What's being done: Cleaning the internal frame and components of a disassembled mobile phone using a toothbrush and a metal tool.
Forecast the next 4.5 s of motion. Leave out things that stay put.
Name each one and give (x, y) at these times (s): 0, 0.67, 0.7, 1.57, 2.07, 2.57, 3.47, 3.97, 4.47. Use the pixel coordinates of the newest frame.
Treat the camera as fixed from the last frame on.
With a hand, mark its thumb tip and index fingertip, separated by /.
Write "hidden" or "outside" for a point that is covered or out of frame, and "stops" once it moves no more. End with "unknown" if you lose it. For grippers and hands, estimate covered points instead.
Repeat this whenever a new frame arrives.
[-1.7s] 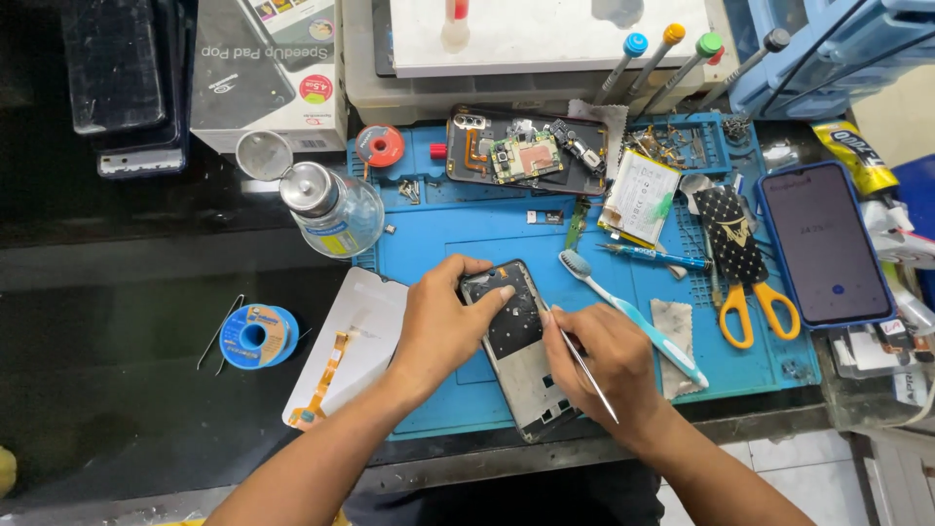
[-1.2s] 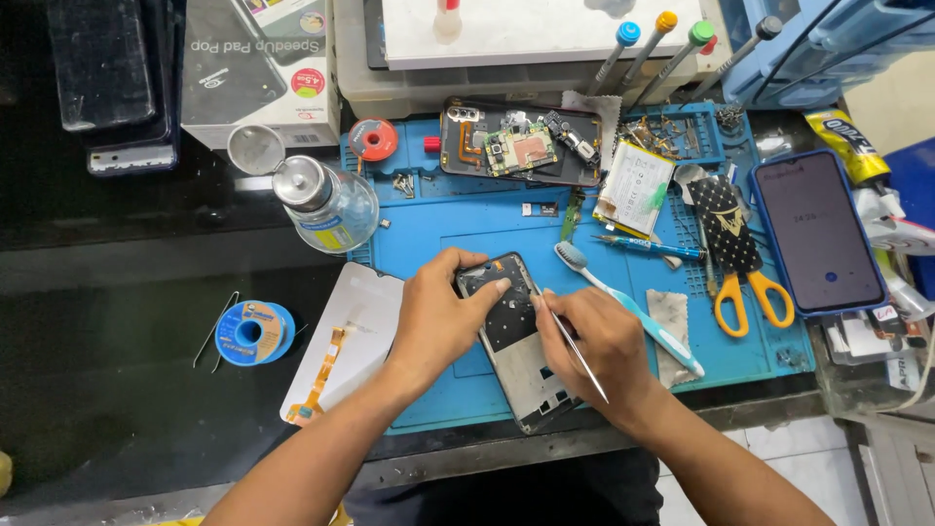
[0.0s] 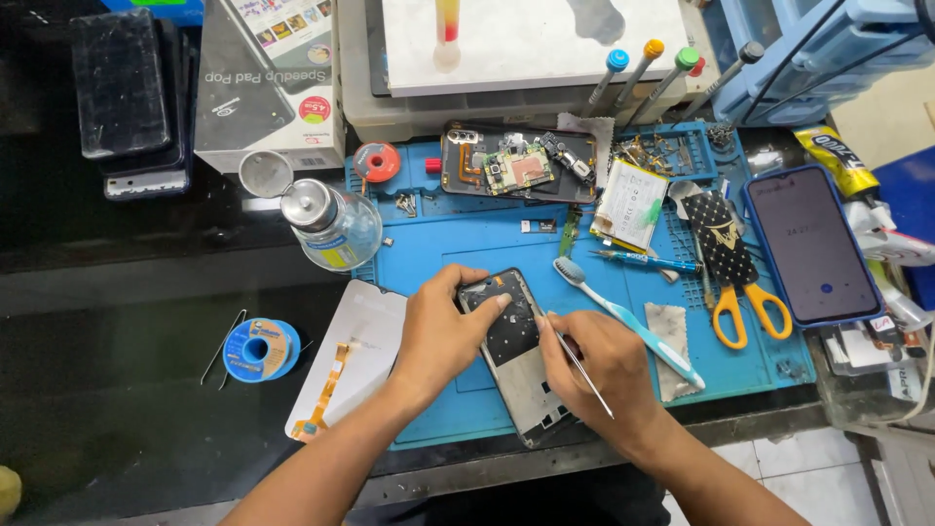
slim metal tweezers: (577, 361) (577, 339) (575, 335) (579, 363) (587, 362) (586, 360) (574, 354) (576, 358) (576, 347)
right hand: (545, 312)/(546, 329) (541, 300)/(543, 307) (539, 297)/(541, 304) (545, 322)/(548, 324) (544, 321)/(552, 326) (546, 317)/(554, 321) (543, 308)/(546, 320) (542, 309)/(544, 317) (538, 303)/(544, 311)

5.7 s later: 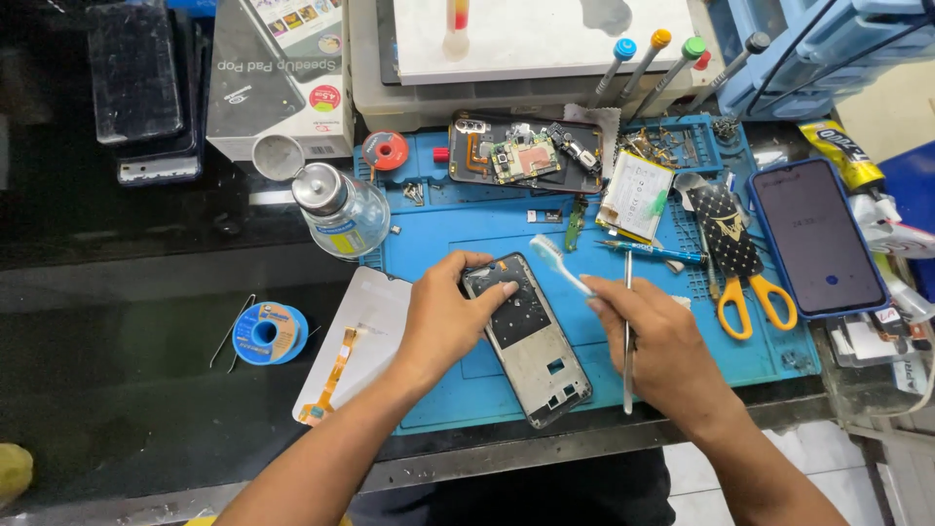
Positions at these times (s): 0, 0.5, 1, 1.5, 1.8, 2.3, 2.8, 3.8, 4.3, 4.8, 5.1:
black and silver phone frame: (526, 339) (527, 338) (525, 339) (525, 339) (526, 338) (526, 342) (527, 339) (525, 335) (524, 334) (535, 317) (529, 314)
slim metal tweezers: (628, 332) (614, 322) (601, 317) (588, 333) (613, 371) (593, 333) (616, 361) (660, 414) (726, 474) (687, 382) (649, 371)
light blue and white toothbrush: (603, 292) (601, 287) (588, 289) (578, 307) (597, 339) (582, 309) (596, 330) (625, 379) (670, 434) (632, 325) (601, 317)
left hand: (508, 287)/(489, 261) (509, 287)/(489, 262) (506, 285)/(486, 261) (507, 283)/(491, 264) (509, 283)/(491, 265) (505, 283)/(485, 261) (506, 279)/(487, 259) (507, 279)/(489, 261) (507, 278)/(491, 261) (490, 250)/(493, 231) (476, 242)/(485, 221)
right hand: (596, 301)/(583, 283) (589, 297)/(573, 286) (578, 293)/(565, 286) (569, 318)/(564, 292) (587, 347)/(581, 321) (576, 309)/(570, 304) (595, 325)/(584, 319) (621, 379)/(608, 376) (669, 446)/(647, 415) (618, 347)/(608, 314) (573, 345)/(577, 304)

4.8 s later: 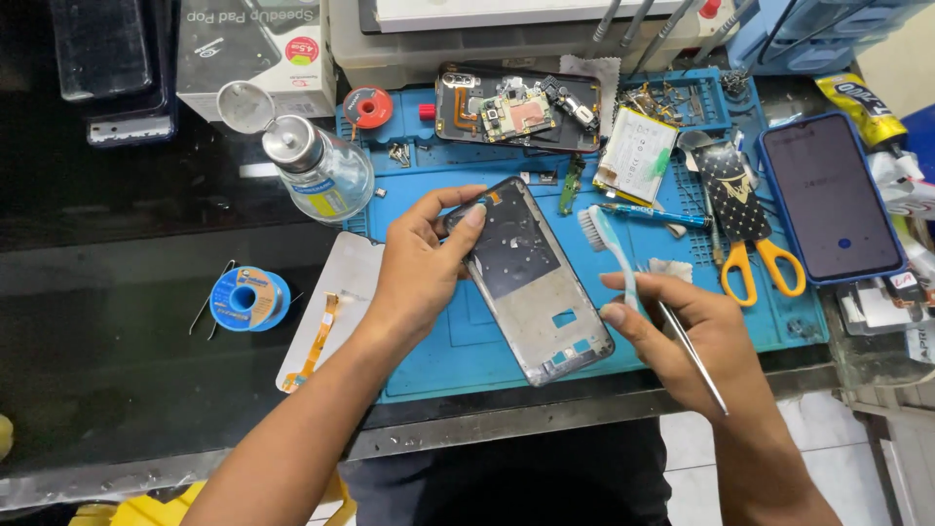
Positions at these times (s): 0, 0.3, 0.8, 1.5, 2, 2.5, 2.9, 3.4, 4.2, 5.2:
black and silver phone frame: (527, 282) (521, 278) (496, 291) (500, 293) (499, 294) (496, 291) (487, 314) stops
slim metal tweezers: (687, 348) (646, 336) (669, 280) (633, 275) (602, 256) (614, 237) (625, 262) (620, 233) (625, 233) (615, 253)
light blue and white toothbrush: (630, 289) (597, 281) (640, 243) (617, 243) (582, 237) (587, 205) (613, 231) (604, 210) (611, 211) (603, 226)
left hand: (480, 210)/(484, 192) (464, 202)/(475, 180) (503, 260)/(487, 228) (505, 267)/(493, 233) (497, 268)/(474, 242) (495, 268)/(475, 247) (498, 277)/(485, 276) (496, 278)/(484, 279) (498, 278)/(486, 278) (489, 283)/(486, 267)
right hand: (615, 312)/(605, 279) (567, 310)/(572, 268) (635, 249)/(628, 206) (602, 254)/(597, 222) (580, 229)/(566, 216) (587, 212)/(568, 205) (601, 232)/(574, 231) (606, 209)/(573, 226) (616, 206)/(575, 222) (592, 228)/(573, 229)

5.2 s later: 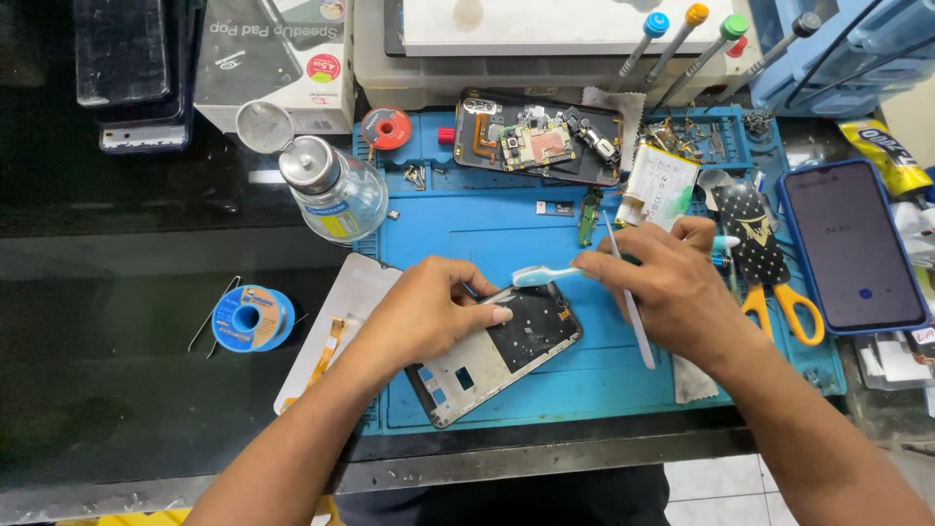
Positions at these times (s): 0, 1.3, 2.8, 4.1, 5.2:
black and silver phone frame: (492, 348) (499, 327) (515, 334) (528, 267) (525, 292)
slim metal tweezers: (628, 292) (642, 264) (618, 267) (659, 259) (710, 336)
light blue and white toothbrush: (617, 263) (634, 229) (606, 246) (645, 231) (661, 259)
left hand: (497, 315)/(494, 297) (501, 292)/(500, 268) (526, 297)/(515, 293) (484, 249)/(463, 211) (487, 280)/(443, 223)
right hand: (605, 264)/(586, 264) (591, 227)/(594, 223) (572, 243)/(569, 244) (610, 223)/(608, 204) (671, 300)/(666, 242)

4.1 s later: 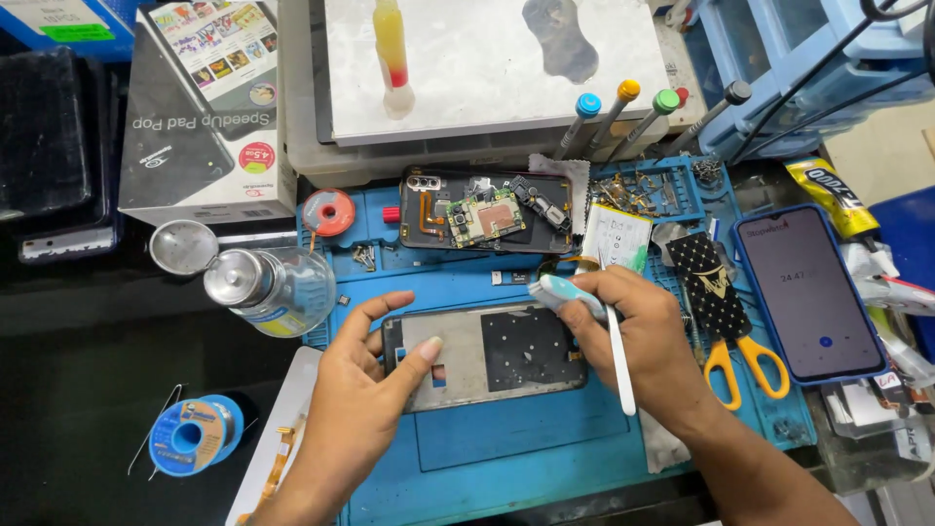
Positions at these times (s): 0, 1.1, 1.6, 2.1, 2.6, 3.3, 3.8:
black and silver phone frame: (484, 355) (486, 374) (478, 375) (484, 371) (488, 369) stops
slim metal tweezers: (615, 339) (671, 420) (601, 405) (580, 395) (597, 394) (602, 382) (599, 377)
light blue and white toothbrush: (599, 310) (616, 341) (536, 355) (516, 344) (530, 347) (549, 343) (546, 341)
left hand: (435, 345)/(414, 298) (444, 368)/(397, 306) (476, 412)/(383, 331) (483, 412)/(396, 339) (487, 412)/(398, 338) (488, 410)/(402, 336) (490, 409)/(404, 333)
right hand: (563, 305)/(560, 280) (631, 382)/(619, 326) (564, 379)/(538, 355) (546, 361)/(526, 359) (568, 358)/(542, 355) (575, 356)/(549, 349) (575, 354)/(550, 349)

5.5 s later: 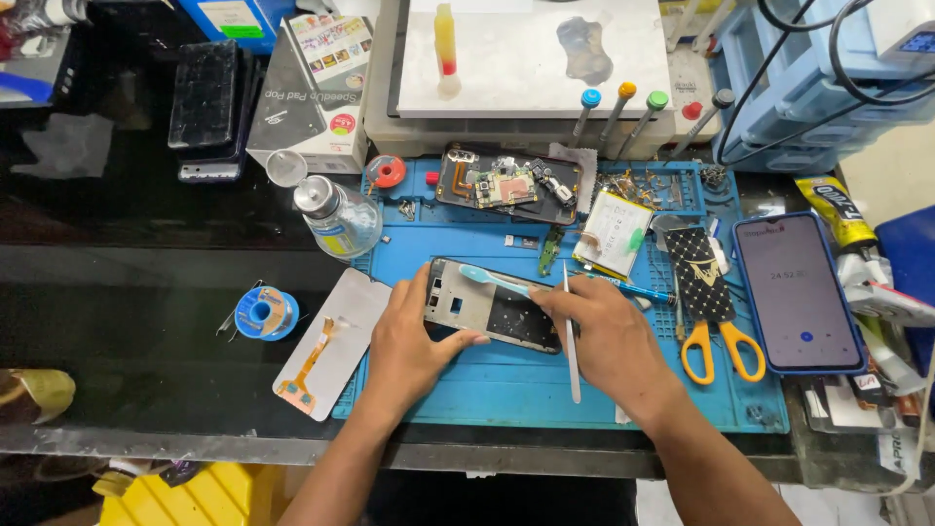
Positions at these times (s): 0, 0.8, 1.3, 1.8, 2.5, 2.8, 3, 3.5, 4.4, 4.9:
black and silver phone frame: (492, 305) (492, 304) (493, 302) (493, 304) (493, 303) (493, 302) (492, 304) (494, 305) (495, 302) (466, 312)
slim metal tweezers: (570, 332) (577, 326) (589, 329) (557, 311) (606, 327) (706, 348) (682, 368) (683, 405) (616, 403) (632, 401)
light blue and white toothbrush: (533, 294) (535, 289) (545, 296) (521, 278) (564, 286) (650, 305) (632, 319) (634, 350) (563, 356) (569, 345)
left hand: (483, 336)/(427, 264) (483, 338)/(427, 265) (484, 336)/(425, 264) (485, 337)/(427, 264) (484, 339)/(426, 266) (486, 333)/(423, 260) (483, 333)/(419, 261) (484, 333)/(421, 264) (455, 306)/(426, 254) (434, 238)/(458, 239)
right hand: (562, 303)/(540, 302) (572, 301)/(546, 299) (577, 306)/(546, 304) (548, 290)/(523, 284) (592, 301)/(566, 292) (684, 345)/(652, 311) (658, 348)/(636, 321) (656, 384)/(636, 351) (591, 375)/(567, 361) (580, 364)/(572, 348)

